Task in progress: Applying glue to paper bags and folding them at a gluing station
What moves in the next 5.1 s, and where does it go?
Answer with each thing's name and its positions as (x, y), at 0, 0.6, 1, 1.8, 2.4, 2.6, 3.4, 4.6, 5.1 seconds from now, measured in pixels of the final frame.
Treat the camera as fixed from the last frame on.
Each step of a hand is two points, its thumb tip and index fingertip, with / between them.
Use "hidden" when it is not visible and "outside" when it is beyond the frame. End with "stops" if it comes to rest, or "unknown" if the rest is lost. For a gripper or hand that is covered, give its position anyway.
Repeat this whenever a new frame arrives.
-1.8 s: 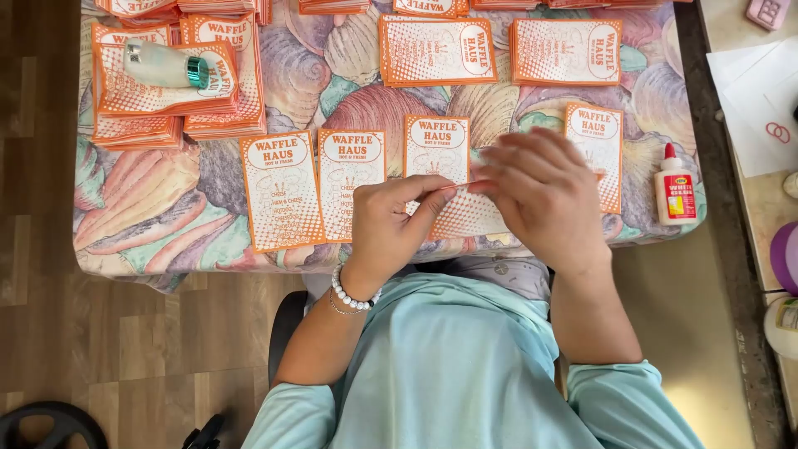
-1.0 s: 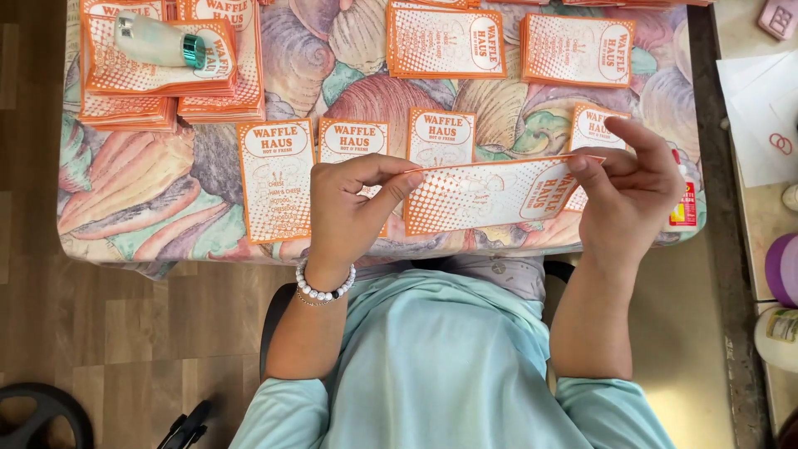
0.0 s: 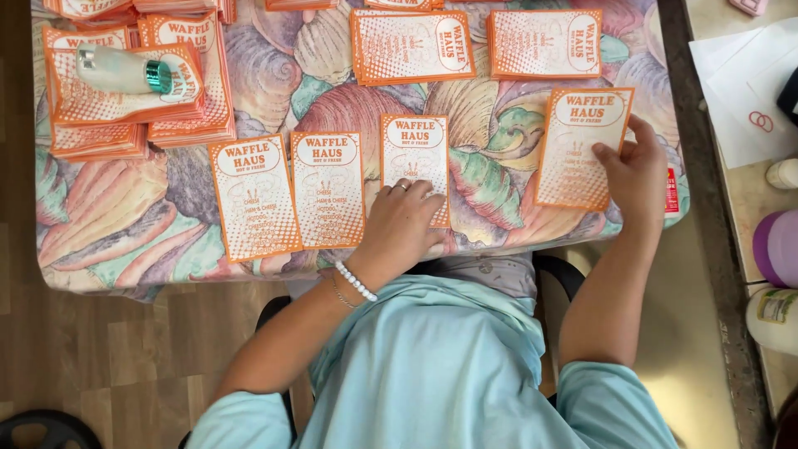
orange and white Waffle Haus paper bag: (414, 166) (414, 166) (414, 166) (483, 166) (480, 153) (478, 154) (462, 158) stops
white glue bottle with red tip: (672, 190) (672, 190) (672, 190) (672, 190) (672, 190) (672, 190) (672, 190) (529, 187) (464, 198)
left hand: (442, 237)/(441, 202) (430, 236)/(426, 216) (421, 218)/(417, 215) (462, 209)/(460, 212) (450, 213)/(444, 217) (451, 221)/(446, 221) (415, 254)/(416, 211) (402, 282)/(419, 228) (397, 282)/(418, 228)
right hand: (593, 152)/(624, 118) (564, 148)/(606, 125) (483, 182)/(489, 165) (496, 192)/(512, 173) (529, 171)/(539, 151) (461, 207)/(465, 184) (549, 188)/(553, 160) (534, 186)/(543, 175) (445, 215)/(468, 191)

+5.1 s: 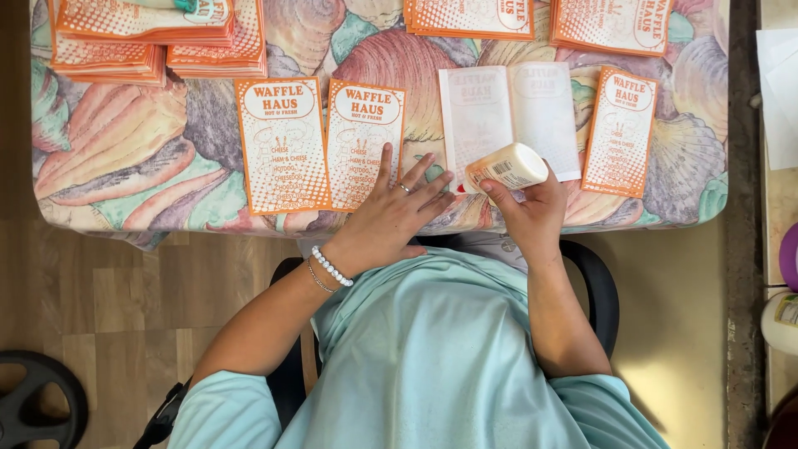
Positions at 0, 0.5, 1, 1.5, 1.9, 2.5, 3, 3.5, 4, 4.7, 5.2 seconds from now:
white glue bottle with red tip: (504, 170) (500, 172) (508, 171) (541, 167) (572, 167) (619, 166) (644, 165) (687, 165) (507, 158) (490, 127) (485, 86)
left hand: (421, 252)/(452, 198) (421, 251)/(452, 198) (413, 242)/(452, 197) (412, 238)/(451, 197) (412, 239)/(449, 198) (414, 237)/(452, 199) (410, 237)/(448, 197) (418, 226)/(447, 196) (408, 220)/(445, 197) stops
right hand: (482, 186)/(508, 163) (482, 181)/(508, 169) (487, 176)/(510, 166) (524, 171)/(552, 152) (559, 169)/(584, 155) (609, 161)/(631, 160) (637, 159)/(657, 161) (682, 161)/(726, 158) (500, 161)/(519, 145) (490, 132)/(509, 114) (490, 92)/(507, 77)

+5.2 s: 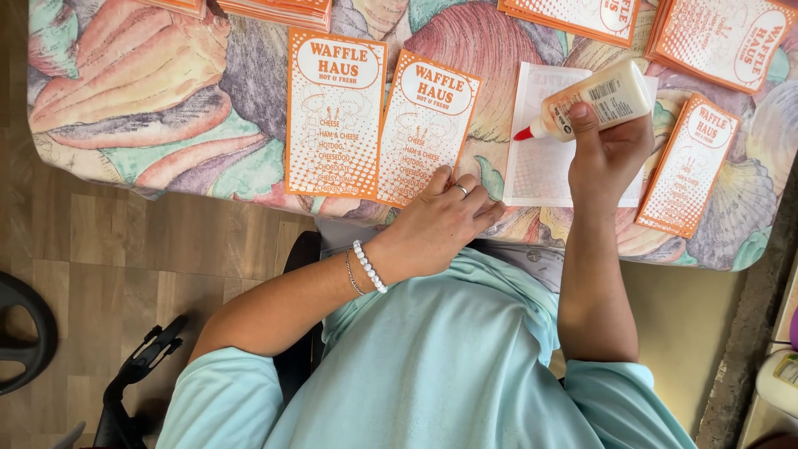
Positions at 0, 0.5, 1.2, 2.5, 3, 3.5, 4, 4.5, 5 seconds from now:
orange and white Waffle Haus paper bag: (567, 143) (567, 143) (567, 143) (624, 191) (761, 326) (654, 332) (659, 326) (640, 204) (632, 234)
white glue bottle with red tip: (592, 104) (601, 29) (739, 70) outside outside outside stops
left hand: (457, 224)/(496, 209) (471, 224)/(498, 204) (499, 244)/(516, 208) (624, 133)/(706, 119) (701, 258)/outside (681, 265)/outside (634, 214)/(710, 190) (597, 148)/(612, 112) (579, 163)/(608, 195)
right hand: (581, 104)/(604, 90) (586, 29)/(608, 27) (729, 78)/(717, 67) (765, 243)/(781, 258) outside (649, 303)/(635, 258) (714, 267)/(645, 221) (635, 273)/(746, 196) outside

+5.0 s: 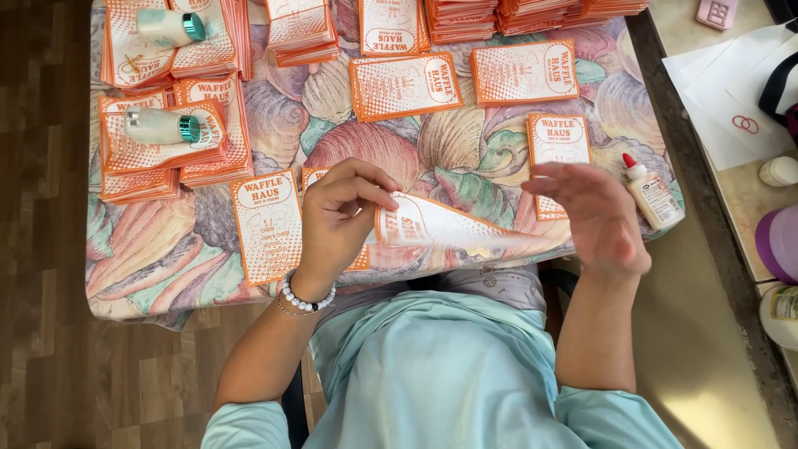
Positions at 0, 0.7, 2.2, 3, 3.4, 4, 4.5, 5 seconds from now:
orange and white Waffle Haus paper bag: (449, 227) (408, 239) (441, 228) (421, 264) (456, 242) (474, 243) (466, 247) (466, 260)
left hand: (383, 196)/(395, 207) (352, 189)/(346, 191) (375, 205)/(372, 196) (336, 225)/(361, 194) (432, 226)/(432, 223) (454, 231)/(445, 196) (442, 220)/(440, 216) (434, 230)/(433, 229)
right hand: (639, 268)/(568, 170) (536, 236)/(511, 170) (477, 220)/(500, 154) (468, 233)/(450, 183) (607, 207)/(586, 209) (498, 228)/(556, 174) (507, 228)/(560, 179) (506, 228)/(552, 183)

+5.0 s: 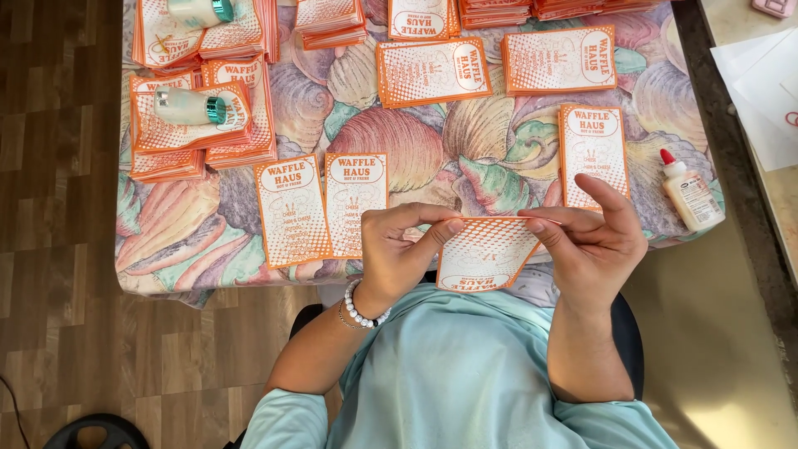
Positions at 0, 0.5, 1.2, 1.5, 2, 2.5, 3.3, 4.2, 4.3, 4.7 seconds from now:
orange and white Waffle Haus paper bag: (489, 252) (488, 260) (493, 255) (485, 243) (499, 226) (493, 221) (514, 211) (527, 227) (528, 226) (521, 221)
left hand: (457, 219)/(456, 219) (484, 245)/(474, 201) (486, 223)/(485, 221) (470, 220)/(468, 212) (397, 184)/(408, 205) (460, 199)/(466, 200) (466, 191)/(461, 180) (456, 199)/(459, 197) stops
right hand: (531, 221)/(584, 175) (527, 220)/(577, 174) (504, 239)/(587, 150) (507, 215)/(592, 143) (534, 190)/(622, 133) (627, 157)/(654, 125) (558, 201)/(628, 134) (603, 195)/(663, 154) (603, 196)/(663, 154) (605, 191)/(671, 153)

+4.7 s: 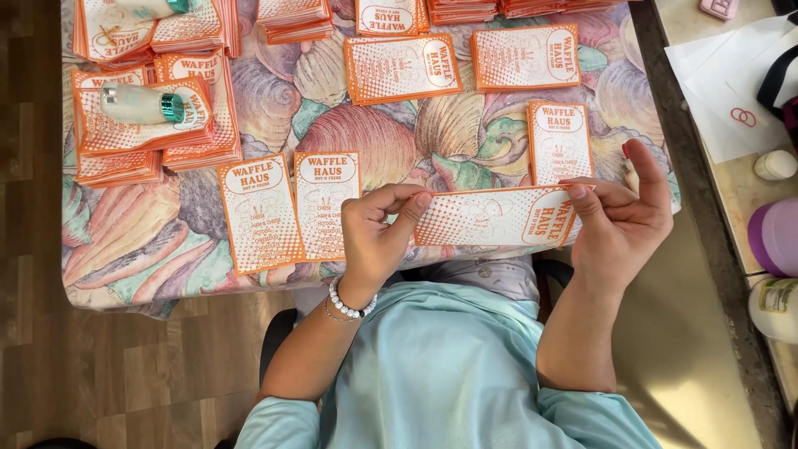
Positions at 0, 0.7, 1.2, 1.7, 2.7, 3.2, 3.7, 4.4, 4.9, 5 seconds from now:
orange and white Waffle Haus paper bag: (495, 217) (483, 220) (454, 208) (478, 235) (487, 231) (484, 226) (574, 146) (559, 140) stops
orange and white Waffle Haus paper bag: (327, 203) (327, 203) (327, 203) (327, 203) (327, 203) (327, 203) (327, 203) (396, 203) (455, 166) (452, 167)
white glue bottle with red tip: (647, 186) (647, 186) (647, 186) (647, 186) (647, 186) (647, 186) (648, 182) (650, 178) (563, 178) (530, 176)
left hand: (425, 195)/(428, 194) (418, 193)/(419, 191) (440, 205)/(444, 202) (420, 194)/(421, 194) (410, 195)/(412, 202) (432, 190)/(438, 193) (392, 224)/(380, 196) (372, 229)/(381, 243) (454, 191)/(434, 202) (449, 191)/(424, 202)
right hand: (574, 185)/(634, 148) (568, 181)/(622, 143) (448, 212)/(461, 184) (537, 233)/(563, 179) (566, 199)/(597, 155) (533, 177)/(548, 138) (580, 143)/(603, 128) (634, 187)/(663, 163) (558, 182)/(571, 161) (526, 181)/(535, 159)

